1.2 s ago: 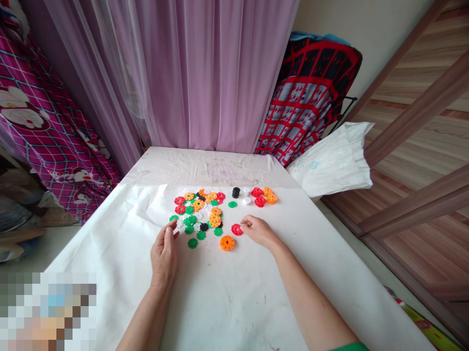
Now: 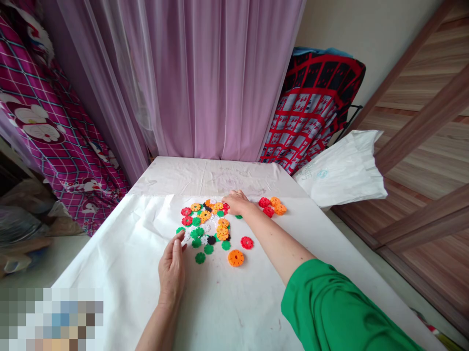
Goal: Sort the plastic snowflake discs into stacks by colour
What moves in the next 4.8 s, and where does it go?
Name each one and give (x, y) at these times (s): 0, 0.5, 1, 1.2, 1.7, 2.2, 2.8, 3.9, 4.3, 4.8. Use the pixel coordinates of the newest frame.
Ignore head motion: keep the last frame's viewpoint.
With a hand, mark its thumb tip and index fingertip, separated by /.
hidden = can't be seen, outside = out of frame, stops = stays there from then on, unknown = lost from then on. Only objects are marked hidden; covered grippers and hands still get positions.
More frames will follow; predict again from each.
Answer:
red snowflake disc: (226, 207) (242, 227) (246, 241) (247, 242) (247, 242) (247, 242) hidden hidden hidden hidden
red snowflake disc: hidden (225, 211) (225, 211) (225, 211) (225, 210) (224, 208) (248, 239) hidden hidden hidden
left hand: (178, 240)/(184, 235) (178, 239)/(184, 234) (177, 239)/(183, 236) (177, 239)/(183, 235) (178, 239)/(184, 235) (178, 239)/(184, 234) (178, 239)/(184, 235) (165, 240)/(172, 235) (168, 240)/(177, 238) (168, 240)/(177, 237)
right hand: (230, 211)/(223, 206) (243, 232)/(239, 224) (249, 249)/(245, 239) (242, 234)/(237, 225) (220, 216)/(222, 209) (224, 216)/(222, 207) (250, 235)/(245, 236) (210, 214)/(202, 212) (188, 217)/(182, 213) (188, 210)/(183, 209)

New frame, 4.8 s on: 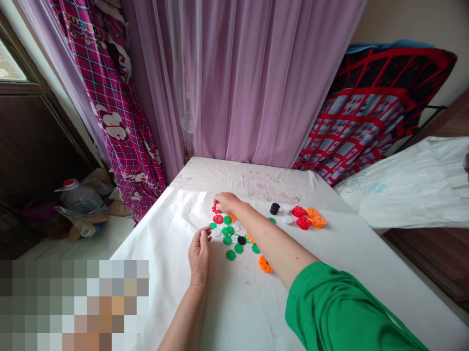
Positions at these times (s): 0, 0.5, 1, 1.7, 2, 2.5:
red snowflake disc: (216, 209) (280, 240) (277, 247) stops
smartphone: (104, 310) (104, 310) (104, 310) (113, 297) (115, 294) (100, 319)
left hand: (204, 229)/(210, 229) (213, 247)/(215, 244) (120, 338)/(102, 305) (115, 321)/(100, 296) (113, 316)/(103, 288) (71, 327)/(120, 293)
right hand: (220, 206)/(215, 204) (286, 240)/(285, 238) (287, 243)/(285, 243) (291, 250)/(288, 247) (294, 252)/(290, 248) (296, 254)/(292, 250)

